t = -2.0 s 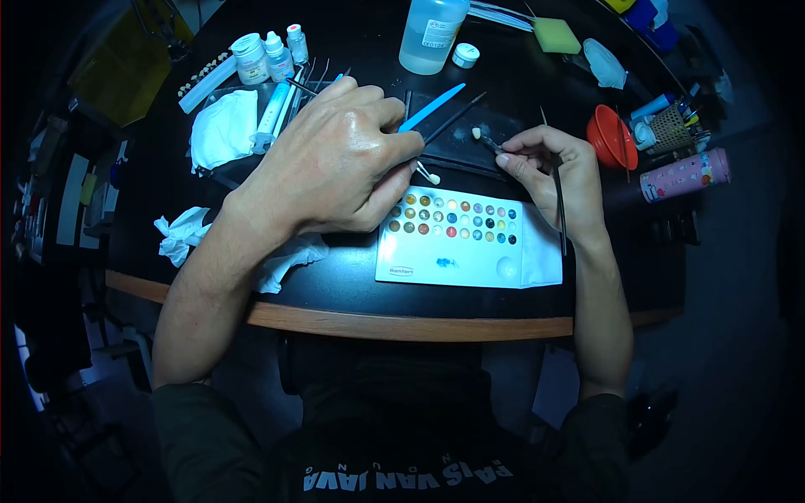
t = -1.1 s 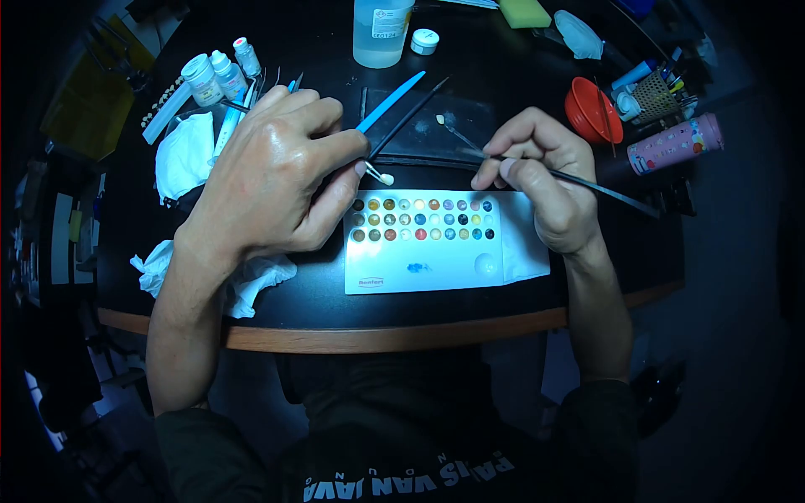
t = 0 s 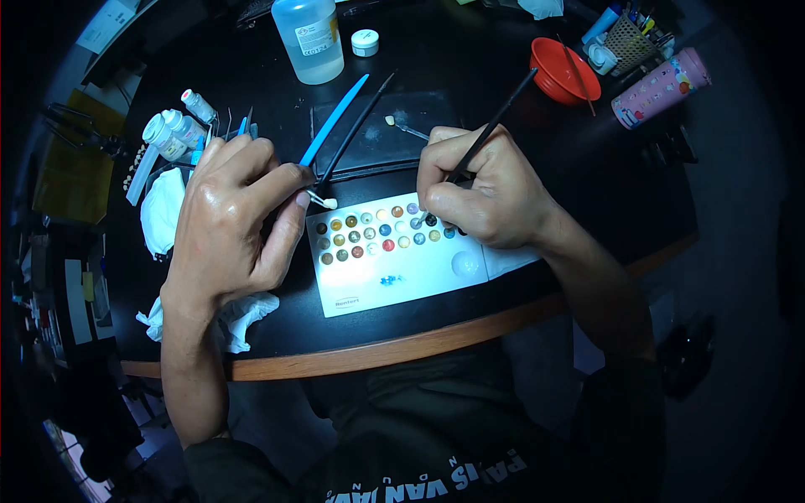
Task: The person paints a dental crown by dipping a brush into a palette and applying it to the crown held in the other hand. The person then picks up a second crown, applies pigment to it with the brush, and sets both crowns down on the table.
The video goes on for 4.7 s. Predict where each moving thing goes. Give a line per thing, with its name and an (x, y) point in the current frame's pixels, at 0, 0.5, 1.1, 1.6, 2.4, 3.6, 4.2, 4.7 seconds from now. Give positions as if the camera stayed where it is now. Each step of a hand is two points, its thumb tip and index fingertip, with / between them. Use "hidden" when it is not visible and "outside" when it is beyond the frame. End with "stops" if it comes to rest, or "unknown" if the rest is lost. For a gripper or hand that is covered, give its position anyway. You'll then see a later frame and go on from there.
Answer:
thin black paintbrush: (482, 138) (481, 140) (480, 140) (498, 142) (481, 248) (491, 284) (496, 294) (491, 301)
white dental crown on metal tweezers: (327, 202) (327, 203) (329, 203) (337, 201) (360, 209) (370, 224) stops
left hand: (285, 207)/(293, 180) (285, 208)/(293, 180) (286, 208)/(295, 181) (300, 205)/(312, 180) (334, 219)/(354, 181) (331, 229)/(362, 192) stops
right hand: (429, 196)/(438, 205) (430, 194)/(437, 206) (431, 193)/(436, 208) (444, 189)/(428, 199) (434, 240)/(421, 221) (425, 254)/(429, 257) (425, 261)/(429, 260) (422, 269)/(436, 268)

